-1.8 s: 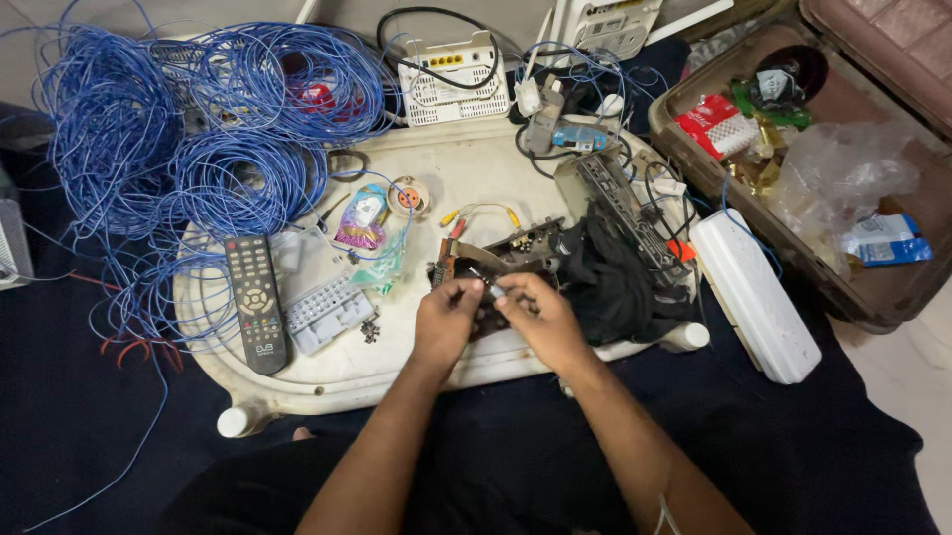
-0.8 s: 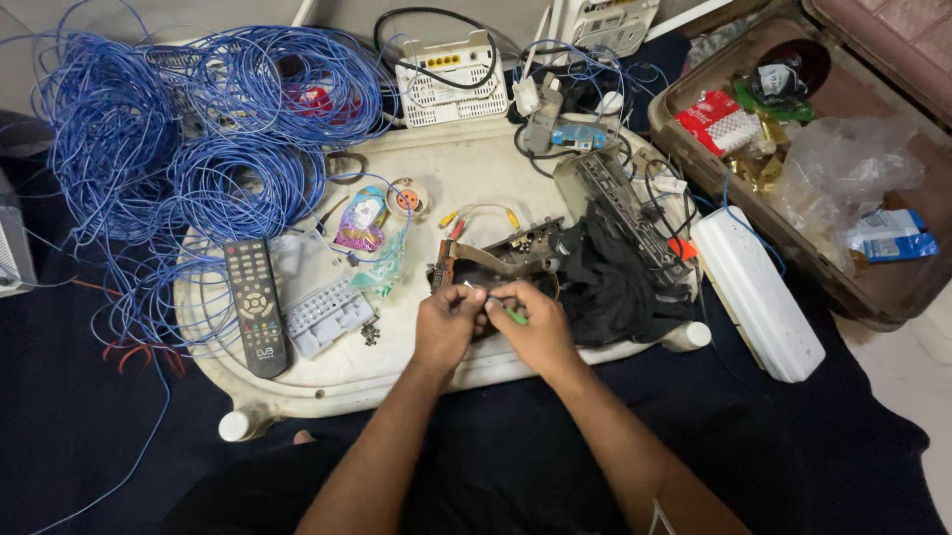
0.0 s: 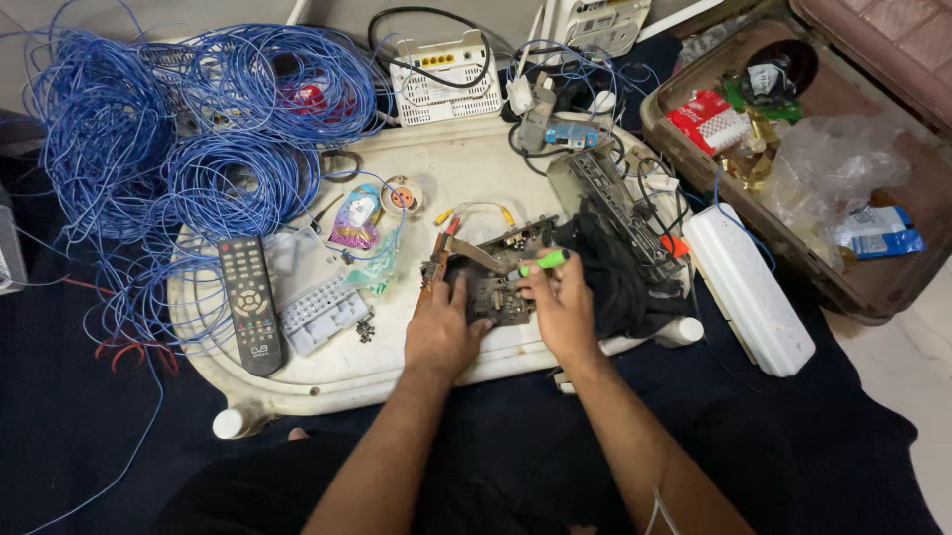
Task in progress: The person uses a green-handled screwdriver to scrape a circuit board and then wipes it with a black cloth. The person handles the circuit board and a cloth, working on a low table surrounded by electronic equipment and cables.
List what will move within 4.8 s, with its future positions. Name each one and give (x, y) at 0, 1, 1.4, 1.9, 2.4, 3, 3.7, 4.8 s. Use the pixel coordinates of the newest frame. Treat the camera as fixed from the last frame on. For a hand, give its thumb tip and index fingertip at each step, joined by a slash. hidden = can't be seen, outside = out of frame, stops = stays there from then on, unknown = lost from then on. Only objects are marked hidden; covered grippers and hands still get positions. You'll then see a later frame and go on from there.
green-handled screwdriver: (541, 263) (512, 257) (511, 255) (508, 250) (508, 252) (519, 247) stops
right hand: (534, 267)/(539, 256) (503, 278)/(527, 215) (507, 275)/(533, 210) (504, 273)/(520, 213) (502, 273)/(518, 216) (512, 268)/(527, 215) (514, 263)/(525, 212) (516, 265)/(533, 215)

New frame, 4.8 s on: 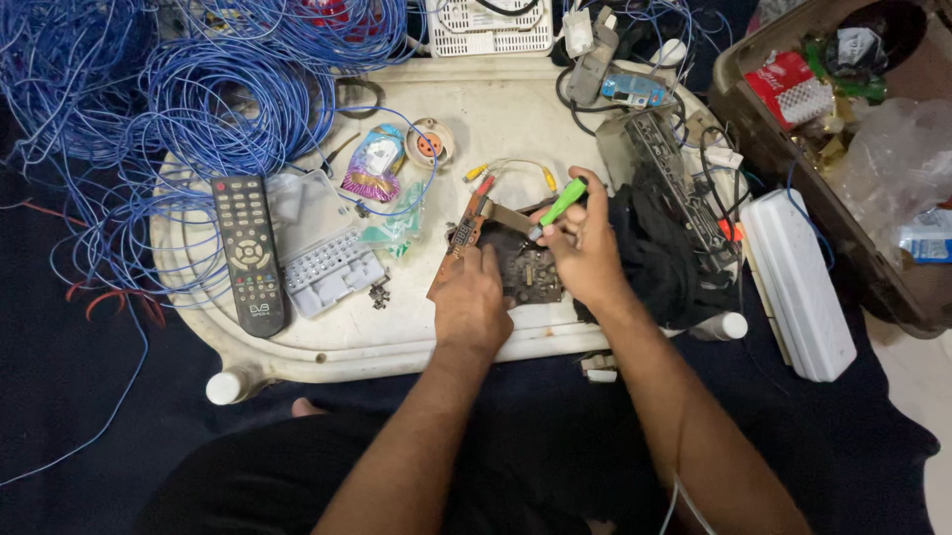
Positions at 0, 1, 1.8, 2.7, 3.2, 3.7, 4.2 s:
green-handled screwdriver: (558, 207) (555, 206) (549, 198) (600, 225) (586, 218) (576, 217) (575, 225)
right hand: (547, 230)/(574, 173) (546, 226)/(567, 174) (534, 196)/(531, 200) (577, 233)/(585, 221) (564, 229)/(575, 212) (552, 231)/(562, 212) (548, 238)/(564, 223)

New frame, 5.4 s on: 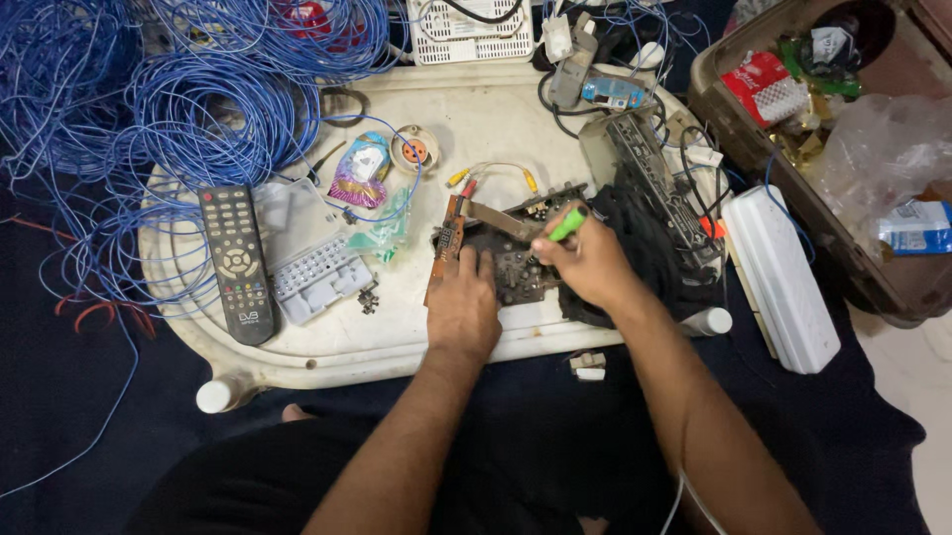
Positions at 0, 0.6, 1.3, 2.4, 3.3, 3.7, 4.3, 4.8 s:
green-handled screwdriver: (562, 229) (571, 225) (569, 223) (583, 232) (580, 233) (579, 247) stops
left hand: (484, 301)/(482, 253) (488, 305)/(483, 251) (483, 304)/(484, 248) (485, 306)/(481, 248) (505, 312)/(484, 248) (505, 306)/(484, 268) (503, 291)/(487, 251) (498, 280)/(487, 242)
right hand: (535, 241)/(550, 232) (547, 232)/(561, 223) (545, 231)/(556, 221) (556, 232)/(571, 229) (553, 238)/(565, 234) (549, 253)/(561, 243) (547, 253)/(556, 244) (546, 250)/(553, 242)

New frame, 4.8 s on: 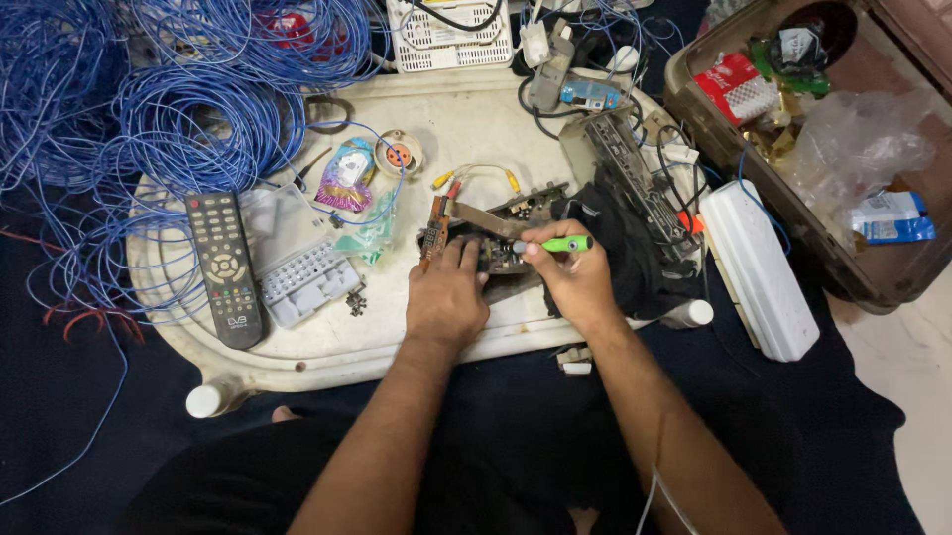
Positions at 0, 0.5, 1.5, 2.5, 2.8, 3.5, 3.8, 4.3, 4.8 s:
green-handled screwdriver: (558, 244) (558, 240) (539, 230) (496, 338) (497, 342) (509, 345) (510, 345) (506, 345) (530, 307)
left hand: (483, 278)/(472, 241) (477, 293)/(475, 246) (482, 304)/(484, 251) (481, 310)/(476, 253) (483, 319)/(474, 256) (493, 306)/(477, 259) (496, 306)/(484, 278) (489, 289)/(483, 264) (484, 281)/(485, 271)
right hand: (529, 247)/(536, 239) (530, 249)/(539, 240) (523, 248)/(528, 228) (508, 338)/(487, 316) (509, 348)/(489, 316) (500, 322)/(503, 298) (502, 320)/(505, 296) (503, 322)/(503, 299) (514, 300)/(512, 278)

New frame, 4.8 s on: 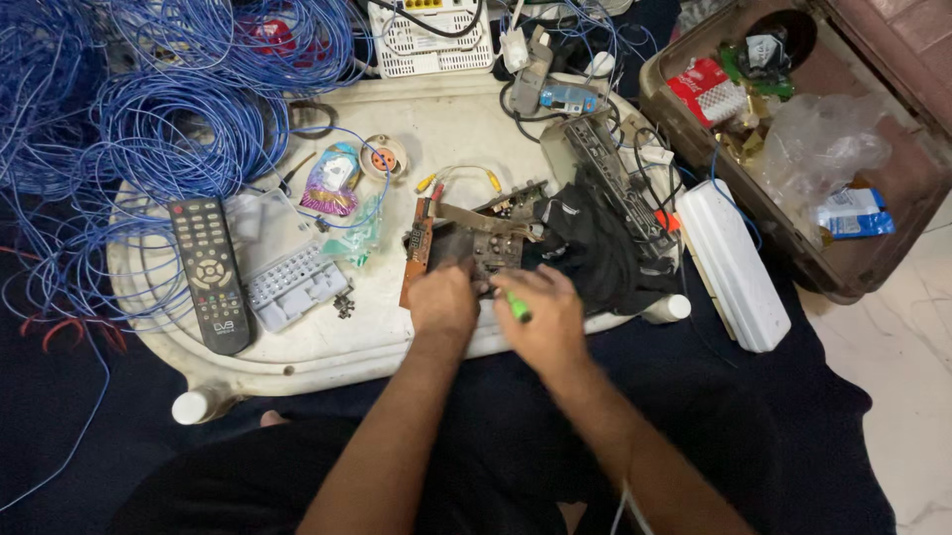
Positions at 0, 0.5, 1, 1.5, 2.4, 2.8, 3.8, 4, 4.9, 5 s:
green-handled screwdriver: (515, 305) (497, 336) (518, 255) (539, 244) (521, 237) (541, 240) (569, 250) (572, 250) (573, 246) (560, 248)
small green circuit board: (495, 256) (496, 257) (493, 265) (499, 266) (494, 267) (497, 264) (512, 265) (518, 267) (492, 265) (486, 266)
left hand: (470, 281)/(470, 271) (469, 285)/(469, 262) (485, 285)/(474, 266) (484, 287)/(472, 264) (483, 284)/(471, 269) (481, 283)/(470, 261) (512, 306)/(479, 237) (520, 308)/(482, 242) (453, 268)/(429, 250) (450, 266)/(436, 255)
right hand: (499, 298)/(496, 276) (491, 316)/(489, 291) (499, 261)/(497, 254) (515, 255)/(507, 249) (500, 249)/(501, 245) (518, 252)/(517, 253) (566, 236)/(541, 252) (572, 235)/(546, 251) (561, 234)/(542, 238) (544, 240)/(535, 239)

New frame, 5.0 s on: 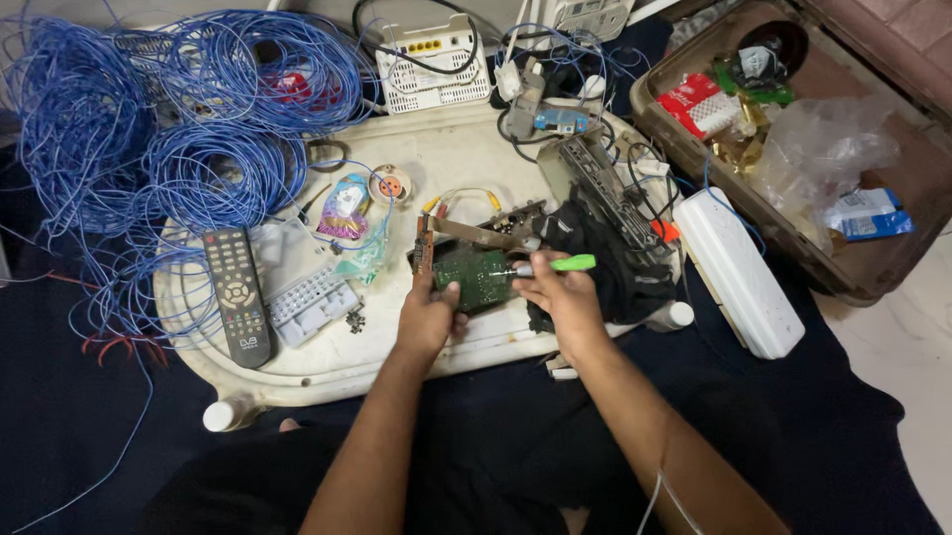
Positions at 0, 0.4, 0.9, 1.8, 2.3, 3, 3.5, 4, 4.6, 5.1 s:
green-handled screwdriver: (558, 266) (535, 268) (533, 261) (526, 265) (538, 258) (523, 255) (547, 245) (505, 259) stops
open set-top box chassis with orange board and ribbon cable: (474, 250) (474, 250) (474, 250) (474, 250) (474, 250) (470, 266) (469, 271) (458, 262) stops
left hand: (457, 286)/(447, 276) (453, 298)/(441, 278) (458, 298)/(438, 283) (458, 297)/(433, 273) (457, 298)/(434, 273) (429, 290)/(408, 257) (415, 284)/(401, 247) (459, 306)/(451, 297) (431, 304)/(432, 302) (382, 287)/(380, 288)
right hand: (541, 258)/(534, 258) (505, 273)/(513, 262) (506, 264)/(512, 259) (499, 268)/(503, 266) (510, 259)/(515, 258) (507, 261)/(526, 242) (524, 251)/(546, 231) (499, 257)/(485, 265) stops

